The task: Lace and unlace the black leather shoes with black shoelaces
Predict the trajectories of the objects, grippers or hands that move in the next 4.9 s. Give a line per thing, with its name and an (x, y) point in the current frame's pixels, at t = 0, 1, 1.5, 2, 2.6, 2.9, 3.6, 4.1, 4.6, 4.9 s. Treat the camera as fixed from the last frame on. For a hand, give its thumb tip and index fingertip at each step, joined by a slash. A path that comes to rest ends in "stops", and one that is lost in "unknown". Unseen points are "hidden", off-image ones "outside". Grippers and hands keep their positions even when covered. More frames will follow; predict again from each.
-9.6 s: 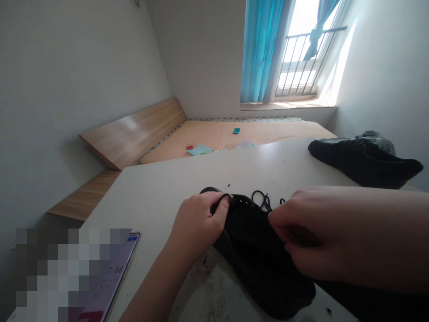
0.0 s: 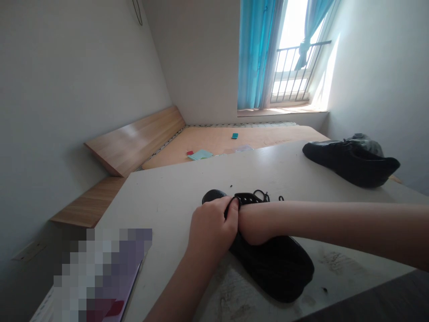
black leather shoe: (261, 253) (260, 252) (257, 257) (255, 256) (264, 247) (266, 244) (249, 249) (254, 249) (248, 249) (248, 249)
black shoelace: (263, 196) (263, 196) (263, 196) (263, 196) (263, 196) (273, 203) (255, 202) (273, 171) (250, 188) (240, 181)
left hand: (232, 201)/(235, 212) (230, 200)/(232, 211) (231, 200)/(233, 212) (230, 201)/(233, 213) (254, 225)/(251, 206) (267, 239)/(263, 238) (231, 205)/(241, 210) (242, 216)/(254, 231) (222, 187)/(230, 192) (188, 186)/(191, 187)

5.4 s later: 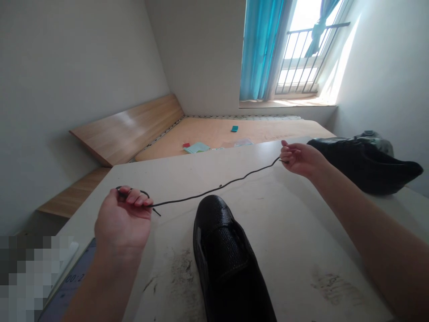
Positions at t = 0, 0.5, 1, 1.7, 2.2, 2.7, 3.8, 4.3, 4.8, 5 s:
black leather shoe: (230, 264) (230, 264) (230, 264) (230, 264) (233, 264) (234, 266) (235, 269) (233, 267) (217, 265) (217, 265)
black shoelace: (218, 188) (220, 193) (230, 195) (245, 185) (233, 196) (230, 197) (219, 203) (206, 205) (218, 224) (191, 212)
left hand: (123, 189)/(125, 192) (139, 184)/(134, 181) (197, 205)/(200, 214) (207, 209)/(206, 221) (219, 224)/(231, 227) (217, 229)/(230, 236) (221, 227)/(232, 230) (229, 221)/(229, 228) (199, 200)/(191, 227) (197, 210)/(189, 235)
right hand: (285, 142)/(282, 144) (285, 148)/(283, 150) (255, 172)/(244, 166) (239, 217)/(229, 212) (262, 206)/(245, 212) (258, 201)/(248, 208) (241, 223)/(238, 228) (232, 215)/(230, 222) (197, 194)/(206, 207) (202, 216)/(210, 230)

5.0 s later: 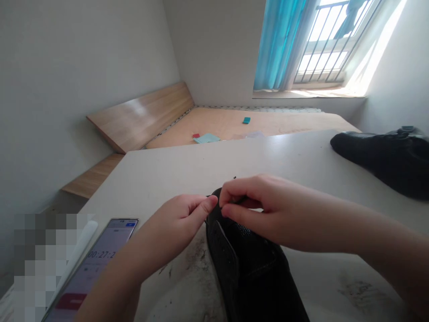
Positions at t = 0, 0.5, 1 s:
black shoelace: (218, 202) (194, 202) (196, 202)
left hand: (216, 200)/(207, 226) (211, 229)/(212, 253) (212, 231)/(214, 256)
right hand: (225, 207)/(233, 223) (232, 225)/(225, 235) (228, 233)/(222, 234)

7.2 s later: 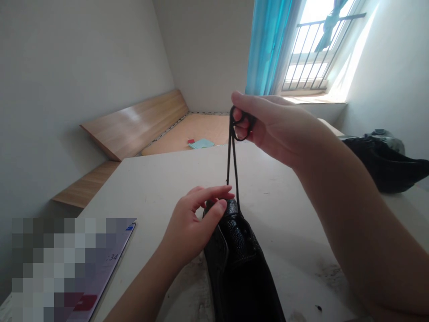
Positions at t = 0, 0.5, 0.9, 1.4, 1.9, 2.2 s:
black shoelace: (233, 152) (221, 154) (203, 188) (218, 202) (224, 208) (222, 216)
left hand: (223, 200)/(231, 190) (203, 179)/(203, 199) (181, 173)/(178, 190) (164, 175)/(161, 184) (94, 170)/(91, 168) (145, 160)/(139, 190)
right hand: (228, 92)/(238, 119) (223, 104)/(222, 123) (199, 155)/(201, 158) (230, 139)/(226, 132) unknown

